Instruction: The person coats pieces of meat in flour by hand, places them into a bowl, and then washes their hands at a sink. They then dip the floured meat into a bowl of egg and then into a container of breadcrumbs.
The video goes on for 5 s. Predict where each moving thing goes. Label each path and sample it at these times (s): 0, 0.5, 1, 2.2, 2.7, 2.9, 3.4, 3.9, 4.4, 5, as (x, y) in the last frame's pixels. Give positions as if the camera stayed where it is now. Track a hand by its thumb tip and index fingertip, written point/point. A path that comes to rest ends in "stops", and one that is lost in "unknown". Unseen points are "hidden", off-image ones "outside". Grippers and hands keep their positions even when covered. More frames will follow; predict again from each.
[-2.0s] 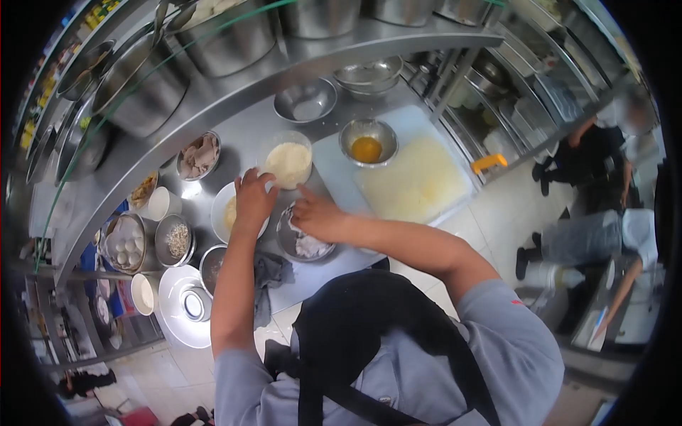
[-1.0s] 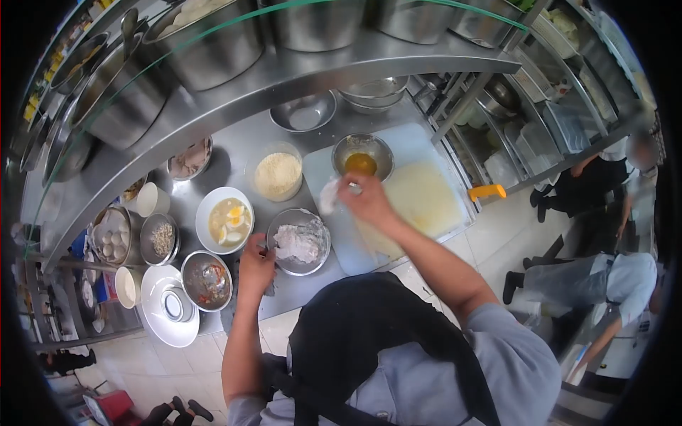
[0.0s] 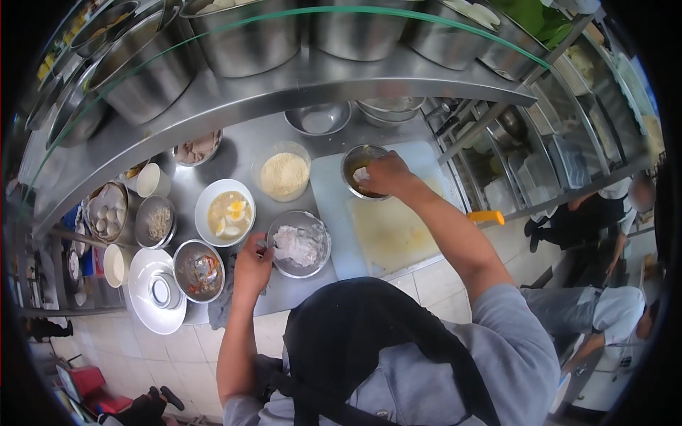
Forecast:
small piece of floured meat: (362, 175) (368, 173) (359, 176) (365, 172) (370, 174) (375, 168) (377, 167) (371, 151) (363, 153) (293, 187)
left hand: (271, 252)/(263, 239) (269, 250)/(262, 237) (269, 250)/(262, 236) (314, 140)/(308, 133) (282, 179)/(277, 169) (301, 196)/(298, 190) (276, 199)/(270, 185) (247, 210)/(242, 197) (250, 213)/(244, 201) (288, 173)/(286, 163)
right hand: (370, 185)/(375, 182) (379, 173)/(384, 170) (366, 179)/(366, 173) (371, 172)/(376, 171) (378, 168)/(380, 165) (382, 167)/(385, 164) (387, 163)/(392, 162) (385, 145)/(392, 146) (368, 151)/(375, 149) (340, 191)/(331, 178)

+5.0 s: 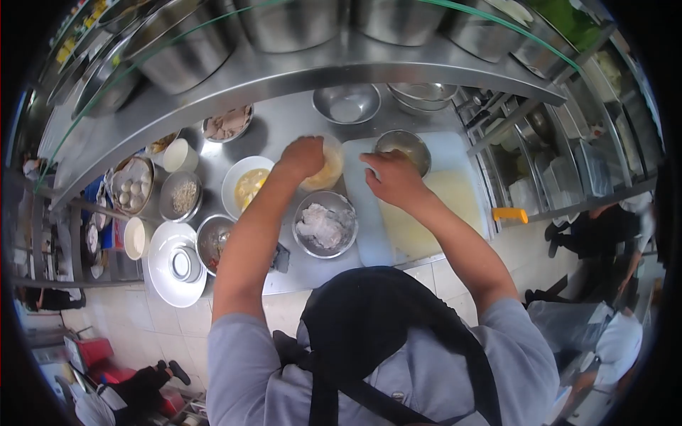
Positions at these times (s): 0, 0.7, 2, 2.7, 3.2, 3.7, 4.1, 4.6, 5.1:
left hand: (319, 153)/(318, 144) (326, 155)/(324, 154) (315, 163)/(312, 160) (322, 157)/(327, 148) (318, 172)/(322, 167) (321, 171)/(310, 161) (320, 165)/(318, 153) (315, 157)/(310, 149) (318, 161)/(311, 151)
right hand: (371, 174)/(363, 160) (437, 205)/(435, 200) stops

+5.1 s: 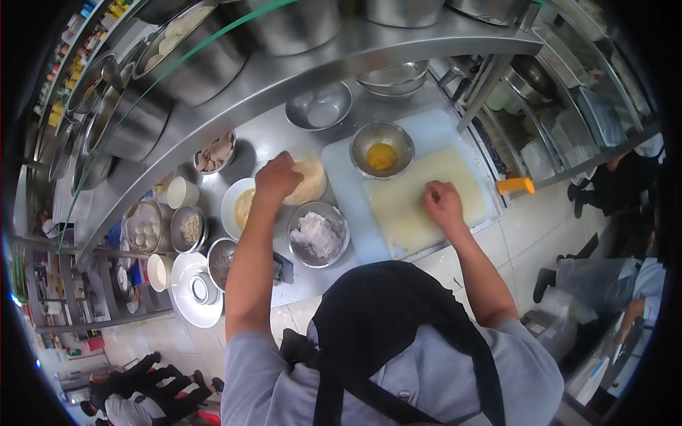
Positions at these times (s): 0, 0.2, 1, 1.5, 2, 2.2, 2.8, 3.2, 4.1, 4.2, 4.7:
small piece of floured meat: (299, 170) (304, 129) (318, 109) stops
piece of floured meat: hidden hidden (301, 229) (371, 144) (376, 151) (373, 149) (378, 152) (371, 152) (375, 157) (373, 160) (378, 141)
left hand: (297, 173)/(289, 165) (296, 129)/(286, 120) (291, 183)/(286, 177) (291, 179)/(287, 174) (291, 177)/(286, 172) (292, 178)/(287, 173) (293, 178)/(286, 172) (292, 179)/(285, 173) (293, 178)/(285, 171) (293, 177)/(286, 171) (290, 172)/(286, 167)
right hand: (429, 193)/(428, 188) (429, 193)/(428, 188) (311, 231)/(314, 224) (379, 155)/(382, 153) (390, 131)/(392, 129) (379, 157)/(384, 153) (386, 148)/(390, 145) (377, 156)/(381, 149) (386, 154)/(381, 148) (383, 158)/(377, 152) (387, 137)/(385, 128)

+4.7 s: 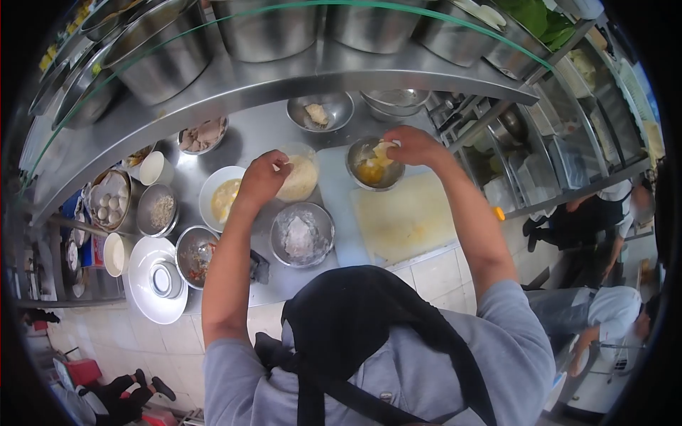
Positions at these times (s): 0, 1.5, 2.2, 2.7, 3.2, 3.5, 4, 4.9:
piece of floured meat: (382, 153) (288, 186) (297, 180) (303, 177) (291, 176) (295, 176) (295, 178) (291, 181)
left hand: (290, 167)/(284, 161) (286, 181)/(289, 174) (305, 170)/(299, 171) (299, 180)/(293, 167) (278, 160)/(274, 151) (292, 191)/(284, 178) (285, 158)/(286, 151) (293, 166)/(289, 166)
right hand: (390, 151)/(387, 143) (421, 203)/(420, 190) (425, 208)/(424, 198) stops

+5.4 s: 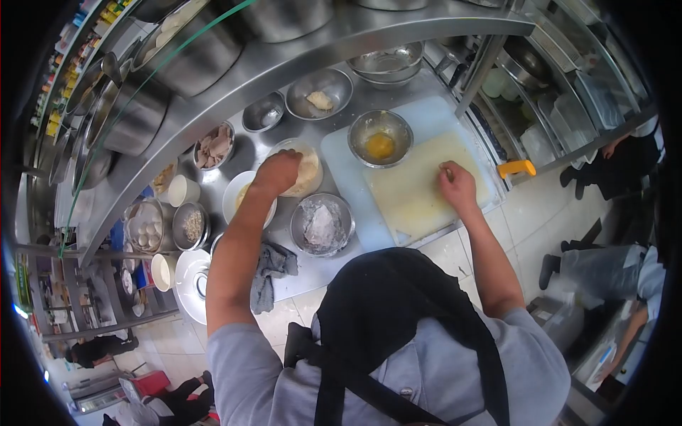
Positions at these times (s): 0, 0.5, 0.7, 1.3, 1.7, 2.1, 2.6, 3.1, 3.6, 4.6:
piece of floured meat: (303, 170) (304, 168) (302, 168) (301, 109) (321, 99) stops
piece of floured meat: hidden hidden (320, 225) (320, 225) (312, 226) (313, 210) (375, 142) (377, 139) (369, 135) (373, 148)
left hand: (293, 171)/(297, 157) (303, 168)/(300, 172) (293, 161)/(288, 158) (286, 107)/(284, 104) (293, 160)/(286, 151) (289, 170)/(284, 161) (292, 168)/(287, 158) (293, 165)/(288, 155) (295, 165)/(290, 156) (297, 157)/(287, 138)
right hand: (444, 172)/(443, 166) (443, 171)/(443, 166) (444, 171)/(443, 166) (444, 173)/(443, 167) (324, 241)/(322, 231) (320, 212)/(325, 207) (382, 151)/(384, 146) (386, 122)/(390, 117) (377, 144)/(384, 139) (381, 150)/(382, 141)

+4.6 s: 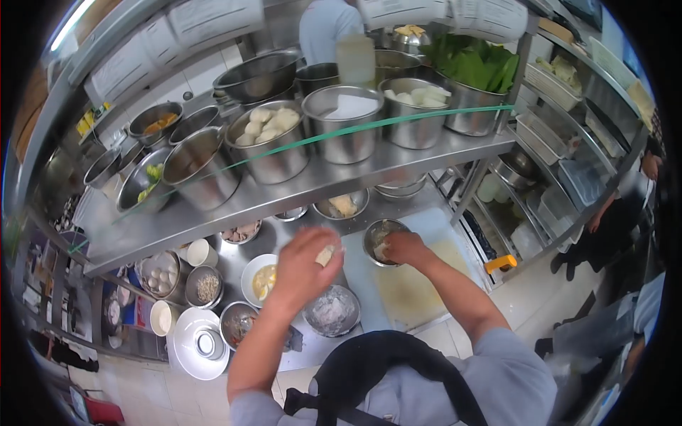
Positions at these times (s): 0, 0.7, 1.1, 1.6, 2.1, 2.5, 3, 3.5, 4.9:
piece of floured meat: (382, 250) (390, 249) (390, 247) (402, 248) (402, 248) (382, 248) hidden hidden hidden
squeeze bottle of yellow oil: (356, 64) (390, 47) (492, 134) (345, 250) (370, 236) (422, 210) (376, 57) hidden hidden
left hand: (339, 248)/(334, 234) (390, 69)/(381, 36) (472, 155)/(475, 95) (357, 249)/(361, 232) (368, 245)/(370, 225) (419, 200)/(387, 174) (370, 32)/(345, 31) (377, 111)/(350, 83) (324, 257)/(317, 244)
right hand: (388, 252)/(389, 246) (391, 250)/(392, 247) (389, 246)/(390, 245) (403, 224)/(401, 224) (412, 226)/(410, 224) (385, 255)/(384, 248) (380, 251)/(380, 250) (388, 244)/(390, 243) (389, 245)/(392, 243)

